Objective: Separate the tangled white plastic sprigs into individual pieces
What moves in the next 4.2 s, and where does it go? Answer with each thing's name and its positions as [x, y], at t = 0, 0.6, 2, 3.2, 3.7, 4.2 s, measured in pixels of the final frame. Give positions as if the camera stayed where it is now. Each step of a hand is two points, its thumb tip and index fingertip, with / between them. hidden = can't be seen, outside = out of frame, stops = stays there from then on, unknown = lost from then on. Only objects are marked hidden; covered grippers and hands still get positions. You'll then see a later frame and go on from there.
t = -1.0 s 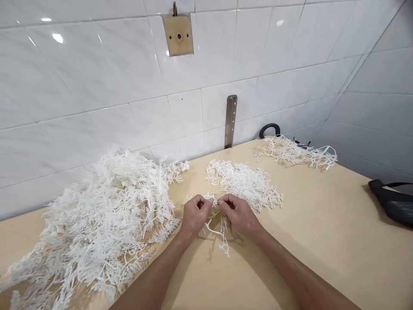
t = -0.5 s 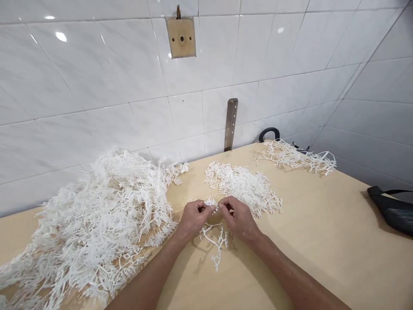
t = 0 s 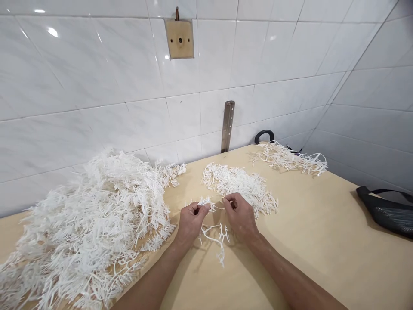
right hand: [225, 199]/[225, 201] [218, 206]/[213, 207] [217, 204]/[214, 208] [216, 205]/[214, 208] [239, 197]/[233, 193] [216, 206]/[214, 208]

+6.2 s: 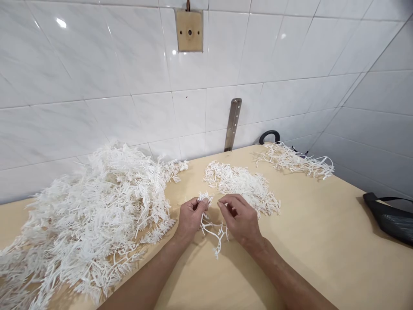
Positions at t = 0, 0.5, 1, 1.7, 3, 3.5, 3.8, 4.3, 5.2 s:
right hand: [223, 203]/[220, 204] [215, 207]/[212, 208] [215, 208]/[215, 212] [216, 205]/[214, 206] [217, 211]/[217, 214] [215, 209]/[215, 213] [217, 208]/[216, 212] [245, 192]/[245, 189] [215, 209]/[213, 212]

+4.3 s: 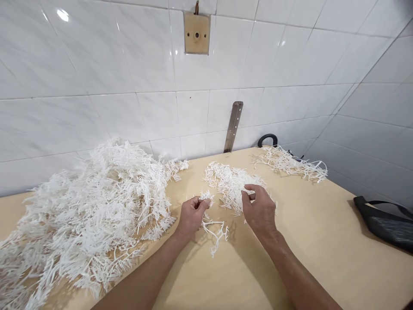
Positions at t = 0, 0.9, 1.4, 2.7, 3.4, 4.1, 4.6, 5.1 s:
right hand: [245, 192]/[244, 190] [215, 208]/[213, 210] [213, 208]/[211, 207] [213, 210]/[213, 214] [214, 207]/[213, 212] [227, 202]/[225, 202] [216, 209]/[214, 211] [215, 216]/[215, 221]

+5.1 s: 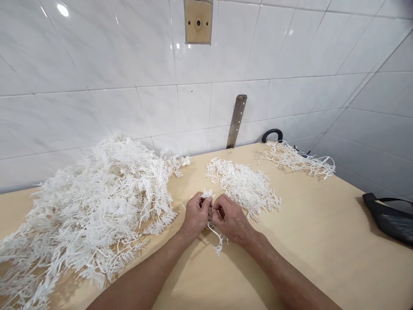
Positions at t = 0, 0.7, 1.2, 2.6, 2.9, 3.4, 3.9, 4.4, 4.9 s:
white branched plastic sprig: [212, 225] [213, 232] [213, 234] [217, 238] [216, 237] [214, 235] [216, 238] [219, 236] [214, 234]
left hand: [210, 196]/[207, 205] [220, 202]/[215, 213] [222, 205]/[216, 214] [223, 211]/[224, 214] [221, 210]/[220, 213] [223, 208]/[222, 211] [224, 209]/[222, 214] [222, 207]/[217, 214] [224, 207]/[220, 212]
right hand: [217, 212]/[216, 216] [236, 192]/[233, 191] [225, 202]/[223, 205] [226, 205]/[223, 208] [226, 204]/[225, 209] [226, 202]/[224, 209] [225, 205]/[224, 210] [225, 206]/[223, 210] [248, 188]/[248, 191]

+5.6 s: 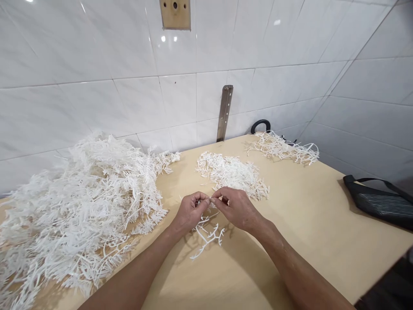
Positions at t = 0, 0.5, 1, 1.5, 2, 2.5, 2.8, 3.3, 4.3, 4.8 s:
white branched plastic sprig: [207, 230] [210, 233] [208, 227] [208, 227] [210, 229] [205, 226] stops
right hand: [215, 199]/[213, 202] [226, 190]/[222, 194] [215, 195]/[212, 196] [214, 200]/[211, 202] [216, 202]/[214, 205] [232, 181]/[234, 184] [214, 196]/[210, 195] [213, 198]/[214, 200] [211, 195]/[214, 199] [214, 199]/[209, 198]

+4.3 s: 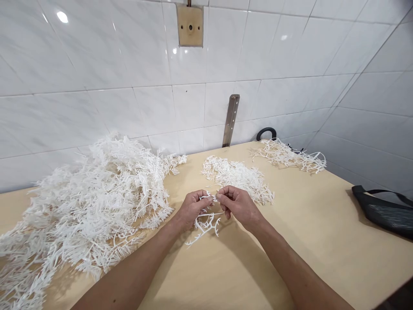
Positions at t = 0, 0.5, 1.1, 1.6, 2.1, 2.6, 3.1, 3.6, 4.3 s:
white branched plastic sprig: [206, 220] [208, 221] [207, 221] [207, 222] [206, 221] [206, 222] [212, 226] [208, 223] [206, 219]
right hand: [216, 195]/[219, 199] [219, 199]/[214, 199] [219, 202]/[219, 206] [231, 190]/[227, 188] [218, 198]/[218, 205] [218, 201]/[218, 206] [217, 203]/[216, 206] [230, 191]/[227, 190] [218, 199]/[215, 199]

